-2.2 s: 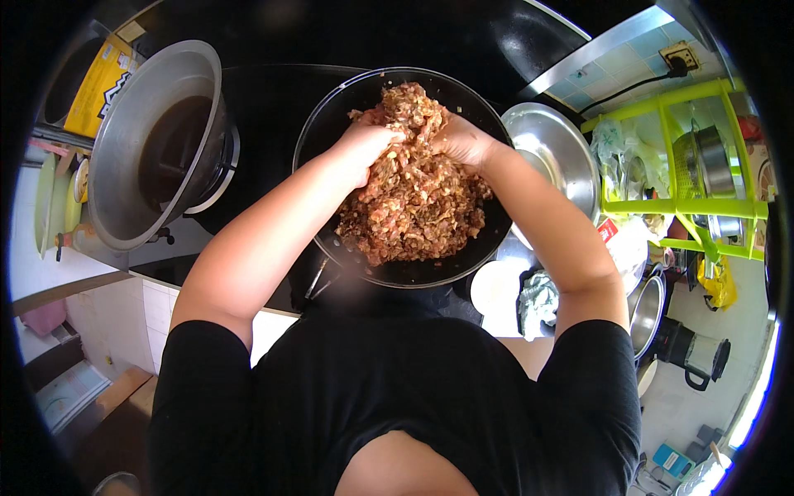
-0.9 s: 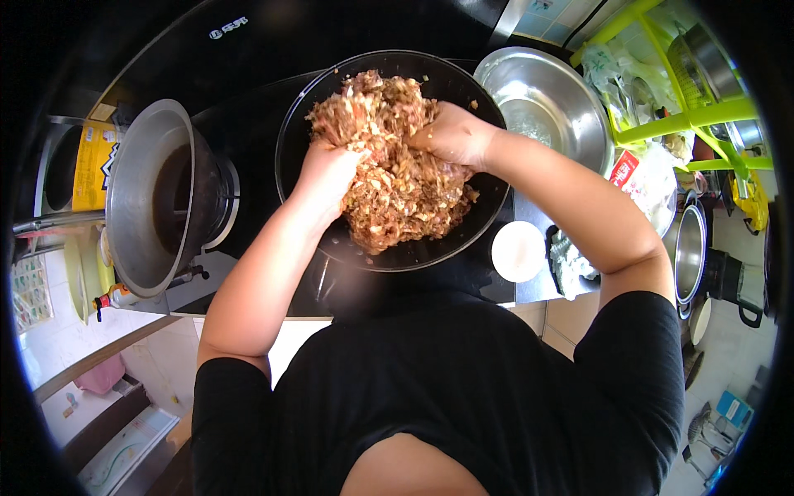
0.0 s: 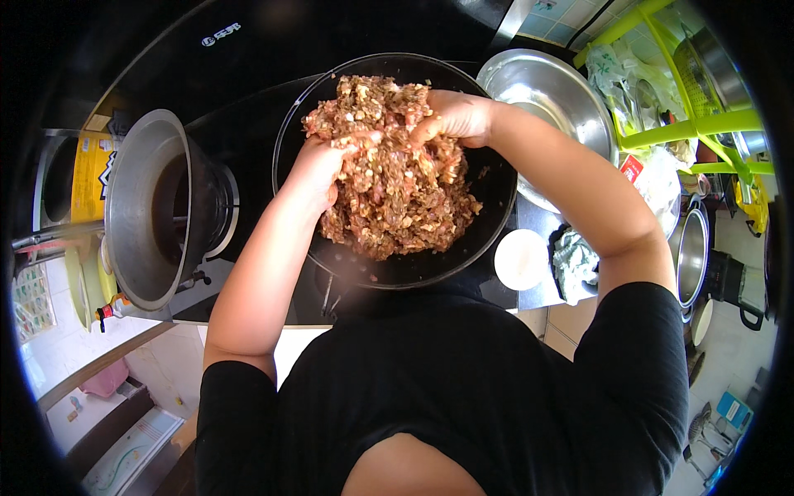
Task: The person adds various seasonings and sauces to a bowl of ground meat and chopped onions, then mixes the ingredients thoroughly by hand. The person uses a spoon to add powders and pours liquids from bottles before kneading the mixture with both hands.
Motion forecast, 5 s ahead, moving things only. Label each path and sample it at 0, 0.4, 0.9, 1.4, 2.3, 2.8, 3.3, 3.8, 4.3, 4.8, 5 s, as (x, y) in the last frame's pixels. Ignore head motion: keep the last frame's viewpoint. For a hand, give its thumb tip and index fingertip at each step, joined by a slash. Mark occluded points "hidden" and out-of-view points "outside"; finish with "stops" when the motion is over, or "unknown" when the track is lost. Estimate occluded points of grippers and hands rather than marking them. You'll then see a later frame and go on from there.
ground meat and onion mixture: (392, 166) (395, 158) (398, 173) (395, 160) (391, 169) (378, 177) (392, 174) (390, 176) (397, 174) stops
left hand: (371, 130)/(373, 119) (358, 138)/(362, 110) (367, 162)/(381, 156) (371, 144)/(382, 130) (373, 161)/(394, 153) (341, 167)/(366, 162) (352, 133)/(369, 132) (372, 140)/(387, 136) (378, 131)/(388, 137) (373, 118)/(384, 114) (353, 122)/(363, 115)
right hand: (413, 149)/(391, 137) (412, 125)/(395, 95) (413, 144)/(423, 123) (382, 129)/(374, 122) (398, 164)/(392, 155) (383, 136)/(396, 109) (374, 128)/(375, 138) (401, 103)/(427, 129) (401, 140)/(399, 143) (390, 120)/(392, 128) (392, 111)/(406, 121)

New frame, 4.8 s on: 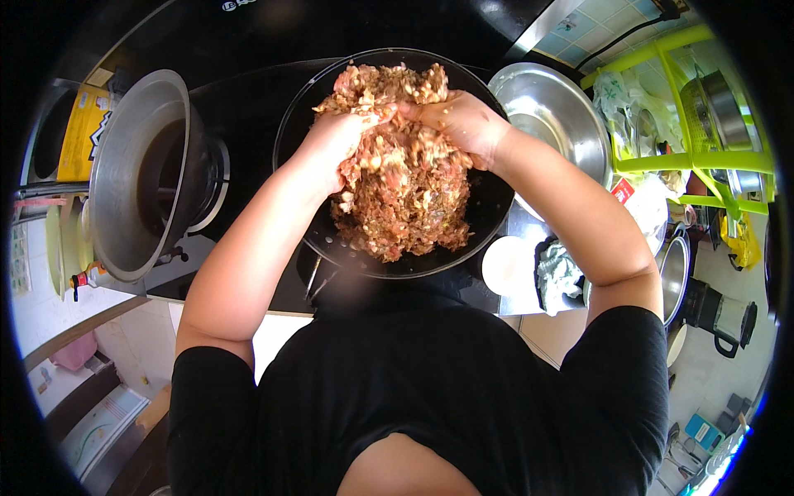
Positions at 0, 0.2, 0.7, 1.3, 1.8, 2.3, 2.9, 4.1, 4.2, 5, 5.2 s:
ground meat and onion mixture: (399, 164) (396, 162) (396, 161) (401, 147) (399, 165) (400, 162) (400, 166) (395, 161) (395, 160) stops
left hand: (383, 108)/(392, 105) (363, 109)/(372, 103) (364, 91)/(379, 94) (384, 91)/(386, 80) (390, 163)/(383, 157) (373, 114)/(390, 110) (367, 148)/(382, 155) (378, 155)/(397, 160) (384, 162)/(399, 163) (350, 133)/(356, 117) (359, 127)/(370, 126)
right hand: (400, 111)/(399, 120) (403, 103)/(414, 116) (374, 122)/(367, 113) (420, 123)/(392, 77) (408, 201)/(416, 153) (417, 148)/(405, 136) (403, 168)/(429, 147) (400, 173)/(425, 163) (402, 178)/(421, 158) (422, 125)/(436, 114) (396, 128)/(402, 126)

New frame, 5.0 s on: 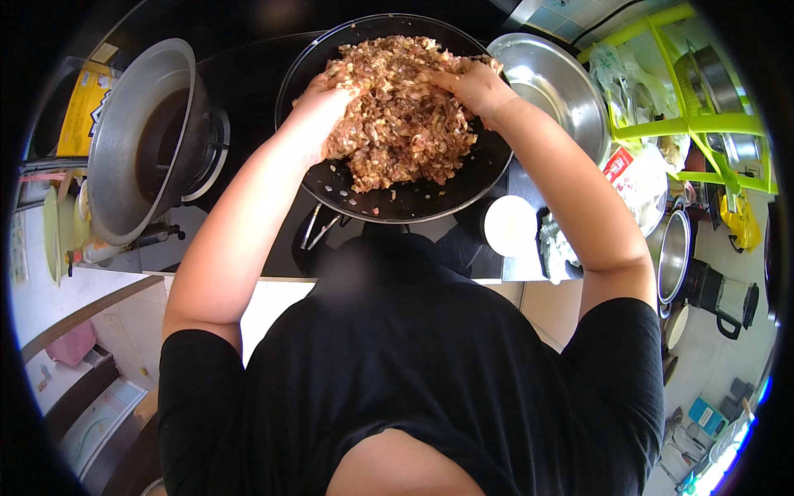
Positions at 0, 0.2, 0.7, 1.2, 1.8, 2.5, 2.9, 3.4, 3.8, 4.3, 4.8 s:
left hand: (353, 85)/(359, 74) (362, 84)/(371, 87) (382, 79)/(386, 77) (369, 65)/(380, 64) (374, 53)/(387, 54) (366, 78)/(380, 82) (361, 68)/(380, 69) (373, 97)/(385, 104) (376, 96)/(392, 94) (361, 90)/(374, 94) (375, 110)/(394, 112)
right hand: (423, 83)/(437, 76) (398, 85)/(403, 89) (395, 91)/(392, 93) (402, 71)/(409, 61) (388, 66)/(387, 78) (372, 73)/(357, 83) (390, 64)/(378, 65) (442, 98)/(441, 94) (399, 93)/(385, 95) (430, 70)/(431, 89) (408, 122)/(392, 114)

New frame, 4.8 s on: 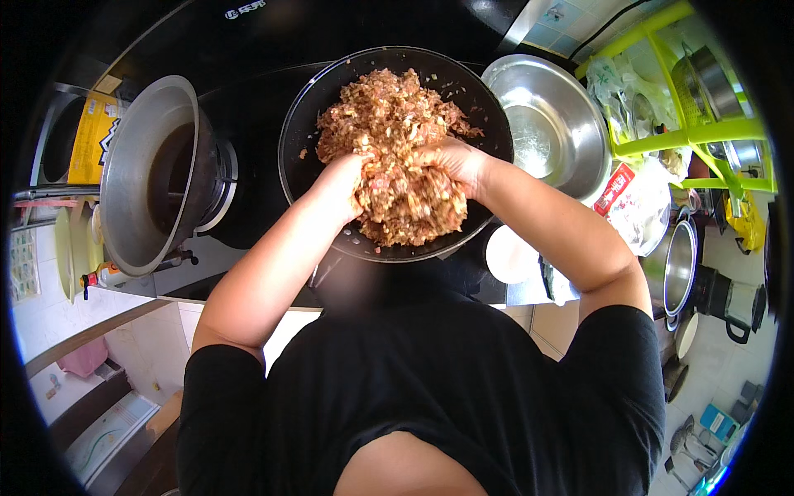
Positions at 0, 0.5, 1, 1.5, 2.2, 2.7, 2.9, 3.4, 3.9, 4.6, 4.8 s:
ground meat and onion mixture: (397, 154) (390, 130) (398, 158) (402, 150) (397, 150) (389, 164) stops
left hand: (375, 146)/(394, 146) (360, 85)/(376, 74) (374, 141)/(386, 116) (381, 130)/(355, 104) (389, 133)/(388, 141) (445, 185)/(427, 110) (417, 165)/(418, 127) (358, 99)/(381, 111) (316, 100)/(380, 137) (378, 148)/(398, 132) (368, 127)/(385, 116)
right hand: (406, 158)/(392, 149) (409, 91)/(416, 108) (404, 150)/(389, 102) (410, 121)/(399, 111) (415, 183)/(416, 161) (450, 79)/(397, 103) (460, 95)/(391, 110) (474, 123)/(438, 124) (406, 155)/(412, 122) (412, 144)/(413, 135) (421, 128)/(421, 115)

